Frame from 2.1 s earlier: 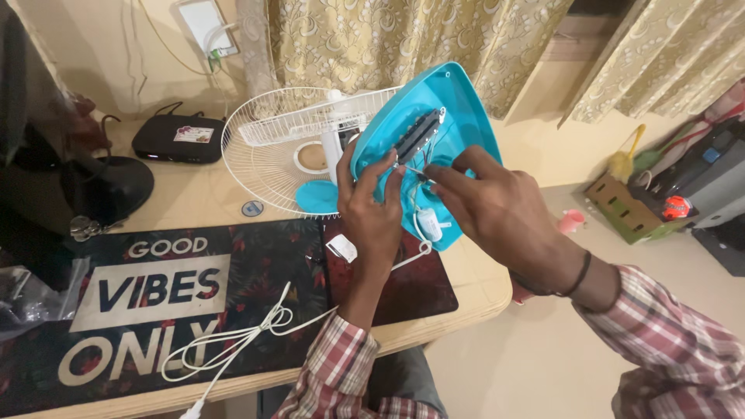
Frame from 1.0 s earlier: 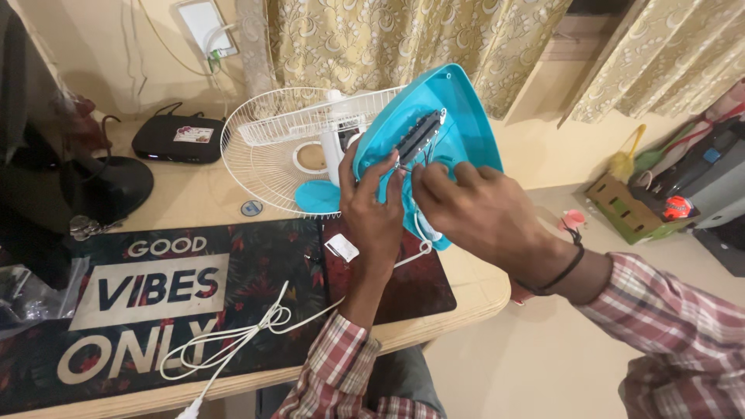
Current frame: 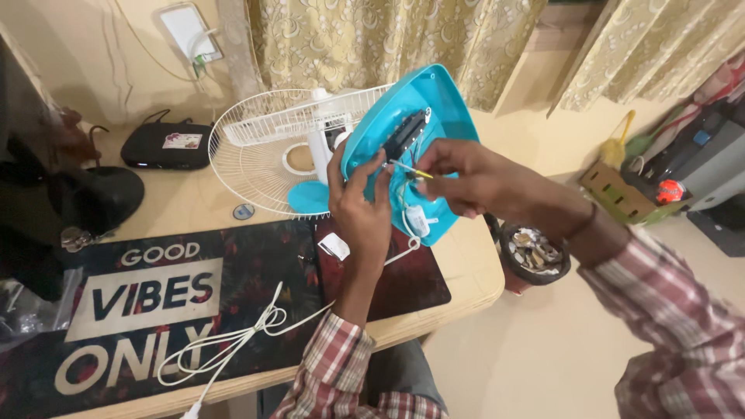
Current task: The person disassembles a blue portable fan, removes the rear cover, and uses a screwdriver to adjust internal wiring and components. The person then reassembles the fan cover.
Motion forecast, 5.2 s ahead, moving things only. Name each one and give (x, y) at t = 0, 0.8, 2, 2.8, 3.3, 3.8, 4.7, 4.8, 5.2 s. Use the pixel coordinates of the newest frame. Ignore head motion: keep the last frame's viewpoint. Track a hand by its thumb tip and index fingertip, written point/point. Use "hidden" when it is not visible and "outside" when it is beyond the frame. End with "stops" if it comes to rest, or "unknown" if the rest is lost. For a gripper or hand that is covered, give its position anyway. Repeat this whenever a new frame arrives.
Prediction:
yellow-handled screwdriver: (421, 173) (411, 172) (407, 171) (428, 176) (439, 181) (419, 177) (420, 175) (417, 173) (429, 174)
left hand: (389, 167)/(382, 151) (391, 166)/(383, 148) (394, 169)/(388, 152) (395, 166)/(389, 149) (394, 165)/(387, 148) (402, 170)/(383, 144) (345, 144)/(373, 153) (348, 142)/(371, 162) (362, 143)/(394, 156)
right hand: (424, 182)/(423, 185) (426, 196)/(415, 168) (437, 194)/(425, 174) (430, 183)/(434, 177) (449, 196)/(426, 173) (446, 193)/(431, 174) (439, 194)/(424, 176) (436, 195)/(426, 177) (431, 179)/(434, 185)

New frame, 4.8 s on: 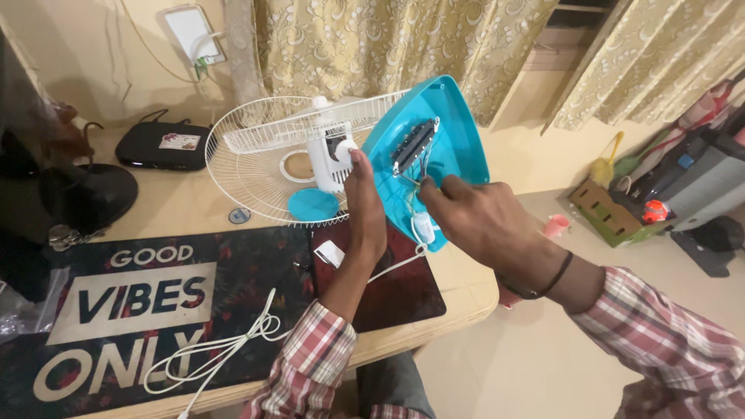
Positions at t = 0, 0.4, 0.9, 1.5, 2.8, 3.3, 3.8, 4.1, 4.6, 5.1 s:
yellow-handled screwdriver: (421, 185) (433, 187) (438, 193) (443, 192) (427, 182) (435, 184) (435, 188) (422, 188) (425, 189) (431, 196)
left hand: (353, 152)/(375, 173) (368, 154)/(398, 167) (368, 157)/(397, 152) (360, 152)/(389, 145) (361, 154)/(391, 147) (357, 154)/(385, 147) (356, 154)/(379, 158) (362, 158)/(387, 153) (368, 163)/(394, 154) (366, 163)/(388, 159)
right hand: (439, 208)/(431, 190) (435, 191)/(437, 198) (447, 196)/(444, 193) (454, 208)/(436, 183) (443, 199)/(432, 179) (445, 200)/(432, 181) (443, 205)/(427, 183) (449, 204)/(432, 183) (432, 198)/(435, 201) (438, 187)/(423, 207)

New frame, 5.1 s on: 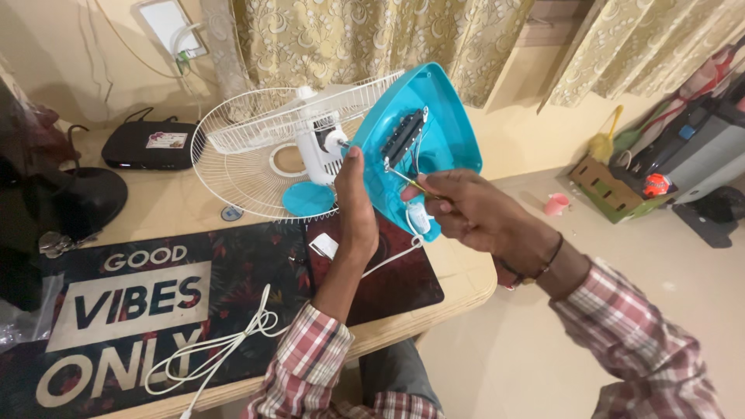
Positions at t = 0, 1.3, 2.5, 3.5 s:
blue and white table fan: (397, 142) (383, 130) (384, 137) (390, 137)
yellow-handled screwdriver: (419, 187) (394, 160) (388, 162) (425, 174)
left hand: (351, 157)/(373, 151) (322, 130)/(341, 115) (332, 137)/(353, 124) (336, 141)/(355, 128)
right hand: (426, 178)/(412, 199) (422, 170)/(403, 154) (423, 173)/(410, 151) (432, 174)/(412, 181)

